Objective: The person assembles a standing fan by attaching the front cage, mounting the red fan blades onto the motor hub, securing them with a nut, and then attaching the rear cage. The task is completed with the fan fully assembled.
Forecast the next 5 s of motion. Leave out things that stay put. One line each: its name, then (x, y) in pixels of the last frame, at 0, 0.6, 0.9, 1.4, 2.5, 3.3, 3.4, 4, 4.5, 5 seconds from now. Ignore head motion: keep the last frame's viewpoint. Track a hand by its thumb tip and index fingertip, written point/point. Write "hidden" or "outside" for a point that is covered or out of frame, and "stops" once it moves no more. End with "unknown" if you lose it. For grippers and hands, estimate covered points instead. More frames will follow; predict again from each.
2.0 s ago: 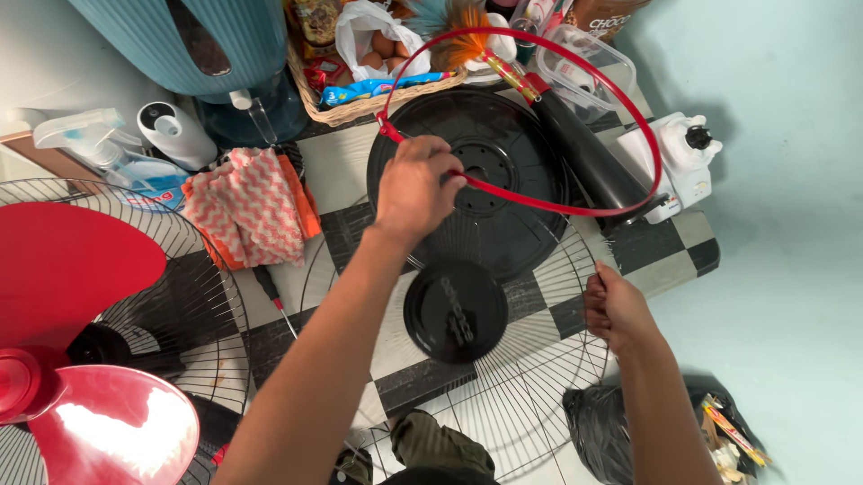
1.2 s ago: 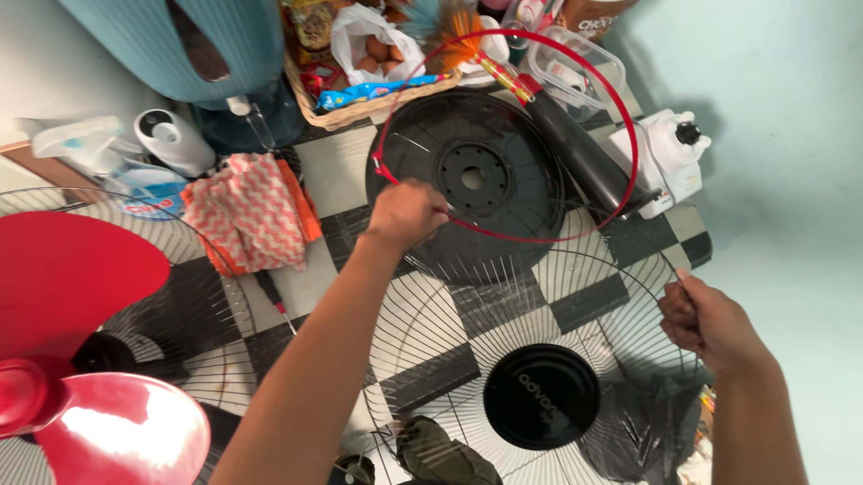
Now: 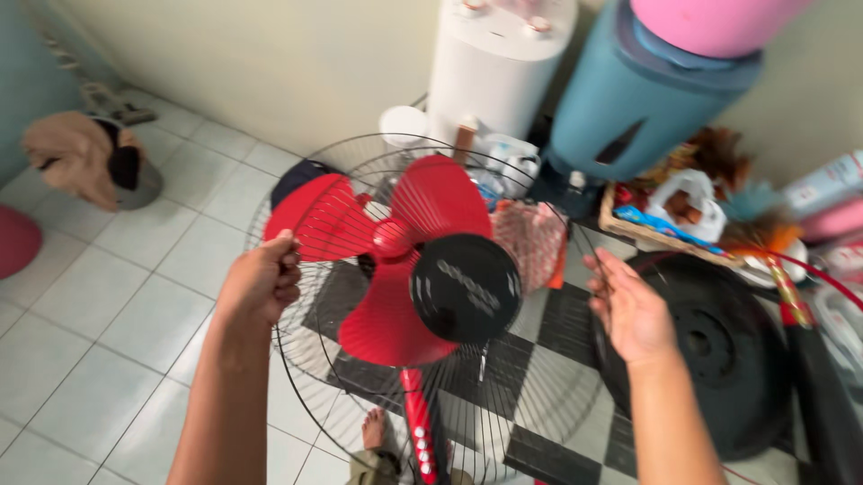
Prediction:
black wire front fan cage with logo cap: (464, 288) (405, 242) (401, 239) (406, 243) (406, 236) (401, 235) (401, 239) (405, 234) (406, 228) (407, 220)
left hand: (288, 230)/(293, 244) (268, 207)/(251, 209) (270, 203)/(252, 210) (276, 210)/(258, 218) (285, 201)/(256, 211) (286, 204)/(253, 214) (288, 203)/(253, 214) (291, 205)/(260, 211) (290, 203)/(258, 209) (295, 203)/(260, 204)
right hand: (620, 276)/(599, 252) (536, 231)/(539, 217) (530, 219)/(533, 212) (532, 220)/(534, 215) (516, 211)/(520, 207) (512, 201)/(513, 198) (516, 211)/(517, 212) (519, 204)/(522, 202) (510, 208)/(516, 204) (508, 211)/(515, 202)

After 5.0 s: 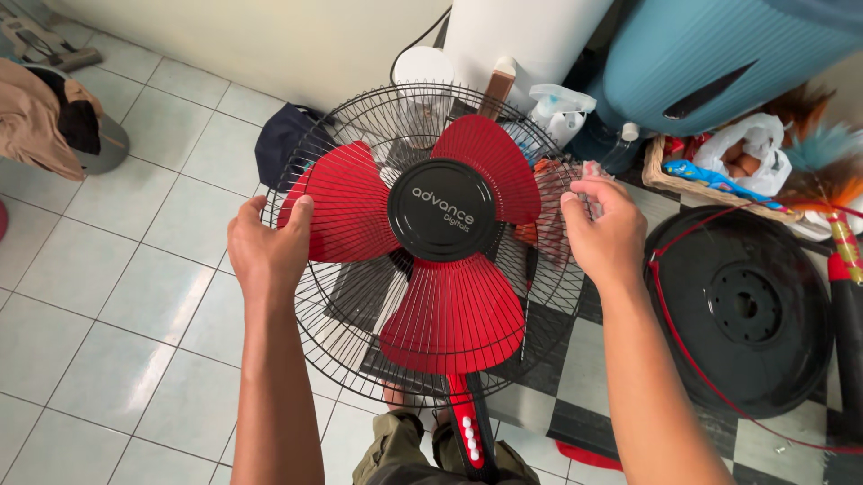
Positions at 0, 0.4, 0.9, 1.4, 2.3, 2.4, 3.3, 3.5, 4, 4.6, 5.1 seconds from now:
black wire front fan cage with logo cap: (442, 210) (448, 214) (433, 217) (433, 217) (433, 217) (433, 217) (433, 217) (433, 217) (433, 217) (433, 217) (424, 203)
red plastic fan rim ring: (785, 329) (785, 329) (785, 329) (780, 310) outside outside (457, 244) (456, 260) (454, 263) (420, 245) (416, 239)
left hand: (304, 199)/(258, 200) (321, 195)/(266, 183) (596, 293)/(588, 250) (651, 299)/(647, 297) (666, 270)/(654, 262) (665, 273)/(651, 267) (428, 435)/(385, 425) (413, 421)/(388, 405) (322, 354)/(329, 360) (292, 341)/(280, 343) (285, 330)/(273, 336)
right hand: (567, 195)/(574, 183) (574, 205)/(583, 194) (648, 287)/(652, 276) (716, 395)/(689, 406) (796, 427)/(767, 419) (822, 430)/(789, 421) (650, 227)/(616, 232) (620, 208)/(598, 211) (613, 203)/(610, 189) (592, 218)/(594, 202) (592, 217)/(585, 214)

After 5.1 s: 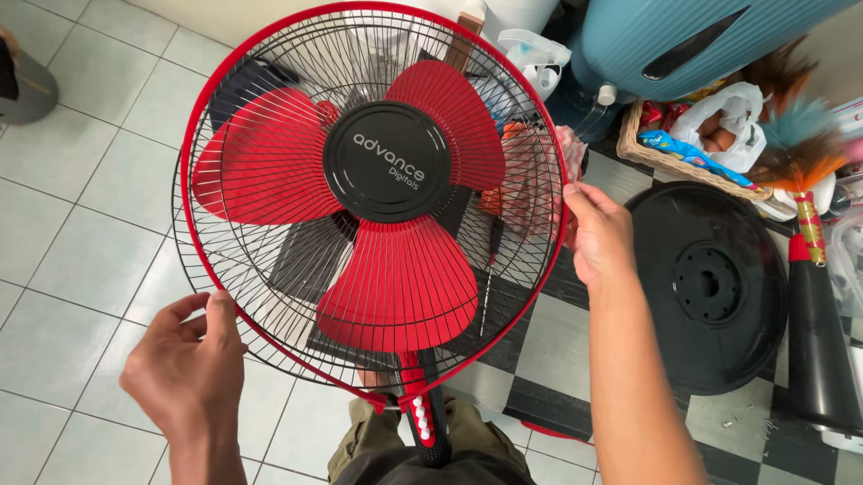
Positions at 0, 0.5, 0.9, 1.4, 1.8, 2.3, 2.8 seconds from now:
black wire front fan cage with logo cap: (386, 162) (385, 164) (387, 152) (393, 151) (412, 164) (412, 170) (421, 173)
red plastic fan rim ring: (374, 201) (372, 203) (371, 196) (378, 189) (411, 203) (410, 207) (418, 215)
left hand: (219, 297)/(208, 303) (215, 280)/(188, 283) (200, 277)/(196, 269) (199, 286)/(202, 282) (220, 291)/(229, 293) (207, 283)/(226, 291) (214, 281)/(229, 280)
right hand: (568, 188)/(562, 186) (568, 193)/(562, 188) (570, 197)/(564, 192) (572, 192)/(564, 186) (587, 182)/(580, 187) (589, 186)/(589, 184) (594, 187)/(592, 179)

